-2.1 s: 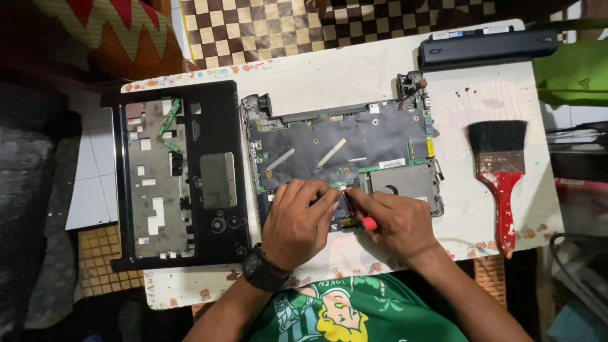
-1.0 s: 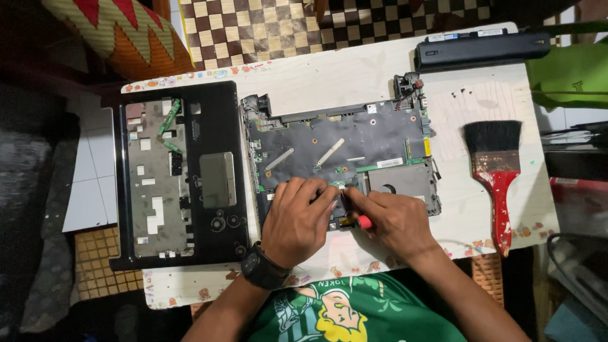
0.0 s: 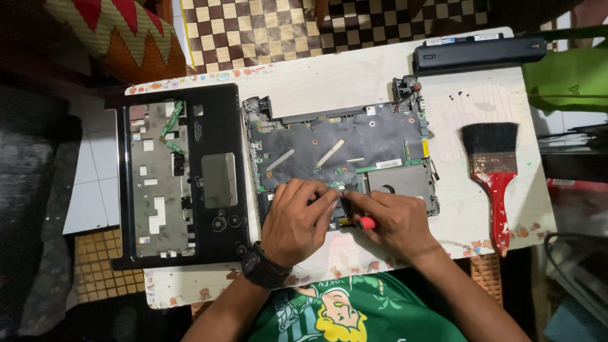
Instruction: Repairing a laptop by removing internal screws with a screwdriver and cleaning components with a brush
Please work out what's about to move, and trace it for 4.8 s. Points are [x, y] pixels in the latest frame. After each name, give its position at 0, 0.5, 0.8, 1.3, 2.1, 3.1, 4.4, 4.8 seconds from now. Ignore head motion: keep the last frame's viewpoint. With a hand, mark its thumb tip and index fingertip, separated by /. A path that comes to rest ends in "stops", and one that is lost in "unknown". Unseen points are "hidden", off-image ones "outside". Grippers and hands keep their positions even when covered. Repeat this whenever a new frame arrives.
red-handled screwdriver: [366, 221] [365, 223] [366, 222] [367, 222] [426, 192] [409, 207] [381, 239] [389, 234]
left hand: [335, 203]/[338, 196] [335, 202]/[338, 197] [335, 203]/[339, 191] [335, 205]/[340, 192] [332, 205]/[338, 190] [344, 224]/[341, 215] [343, 225]/[341, 216] [361, 230]/[358, 216]
right hand: [352, 217]/[347, 197] [354, 216]/[344, 192] [353, 217]/[345, 191] [355, 221]/[348, 189] [409, 197]/[414, 181] [400, 202]/[395, 207] [375, 248]/[369, 240] [379, 242]/[378, 239]

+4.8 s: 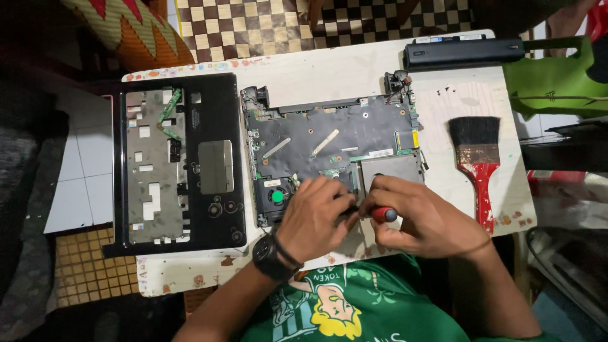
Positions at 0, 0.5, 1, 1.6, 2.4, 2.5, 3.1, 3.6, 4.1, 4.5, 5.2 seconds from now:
red-handled screwdriver: [382, 215] [375, 212] [377, 214] [381, 212] [384, 212] [382, 210] [385, 214] [403, 202] [410, 195] [414, 188] hidden
left hand: [355, 216]/[352, 203] [342, 224]/[353, 211] [354, 217]/[365, 207] [363, 216]/[360, 207] [363, 214]/[358, 207] [367, 215]/[360, 205] [366, 216]/[358, 204] [363, 212]/[356, 200] [359, 205]/[359, 200] [360, 203]/[357, 198] [353, 200]/[353, 200]
right hand: [373, 223]/[372, 220] [380, 223]/[360, 197] [394, 226]/[366, 199] [377, 225]/[375, 200] [380, 223]/[378, 194] [388, 224]/[374, 197] [381, 225]/[379, 195] [405, 207]/[407, 186] [409, 199]/[413, 183] [397, 189]/[396, 190] [356, 204]/[362, 202]

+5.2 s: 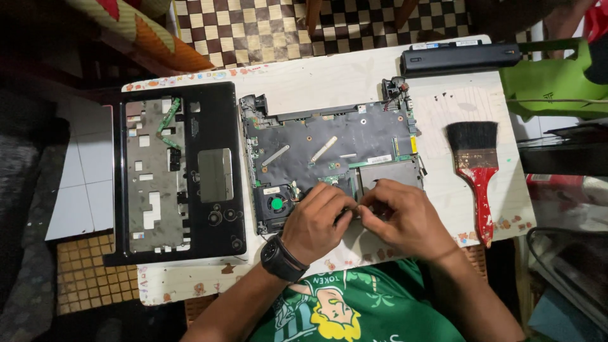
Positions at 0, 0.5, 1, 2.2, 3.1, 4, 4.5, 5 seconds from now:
red-handled paintbrush with black bristles: [476, 170] [476, 170] [476, 170] [530, 149] [409, 198] [391, 244] [357, 256] [333, 233]
left hand: [353, 207]/[353, 207] [359, 209]/[352, 208] [359, 209]/[351, 208] [354, 205]/[351, 203] [339, 182]/[337, 175] [305, 227]/[309, 219] [298, 229]/[304, 223] [279, 236]/[276, 225]
right hand: [356, 211]/[362, 208] [459, 101]/[461, 103] [457, 109]/[452, 113] [471, 182]/[496, 175] [396, 250]/[391, 194] [395, 238]/[388, 222] [378, 265]/[361, 247] [375, 239]/[358, 216]

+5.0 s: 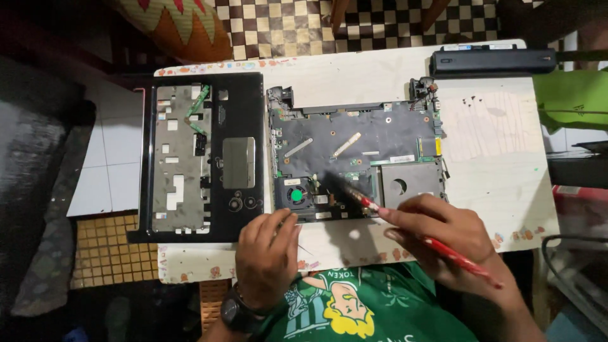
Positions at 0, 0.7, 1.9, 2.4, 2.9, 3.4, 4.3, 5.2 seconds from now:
red-handled paintbrush with black bristles: [382, 211] [353, 225] [416, 208] [439, 209] [443, 204] [460, 168] [472, 183] [469, 181]
left hand: [297, 226]/[294, 215] [292, 230]/[290, 221] [295, 232]/[294, 225] [318, 220]/[316, 206] [318, 218]/[314, 212] [321, 217]/[315, 214] [323, 219]/[317, 211] [294, 225]/[287, 209]
right hand: [397, 234]/[381, 210] [359, 238]/[347, 224] [413, 202]/[404, 197] [447, 200]/[444, 193] [450, 194]/[448, 189] [472, 173]/[474, 160] [467, 221]/[457, 193] [450, 245]/[438, 227]

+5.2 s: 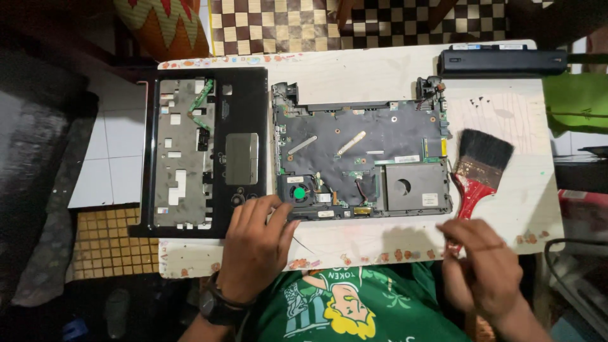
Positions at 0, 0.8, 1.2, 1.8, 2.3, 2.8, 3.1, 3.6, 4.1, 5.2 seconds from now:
red-handled screwdriver: hidden [406, 238] [380, 241] [385, 261] [381, 256] [355, 261] [332, 255] [333, 256] [329, 251] [346, 260]
right hand: [454, 246]/[443, 227] [408, 239]/[403, 227] [374, 267]/[379, 241] [373, 284]/[362, 260] [376, 277]/[362, 261] [353, 279]/[335, 243] [327, 267]/[310, 236] [331, 270]/[312, 236] [333, 266]/[312, 237] [343, 274]/[325, 242]

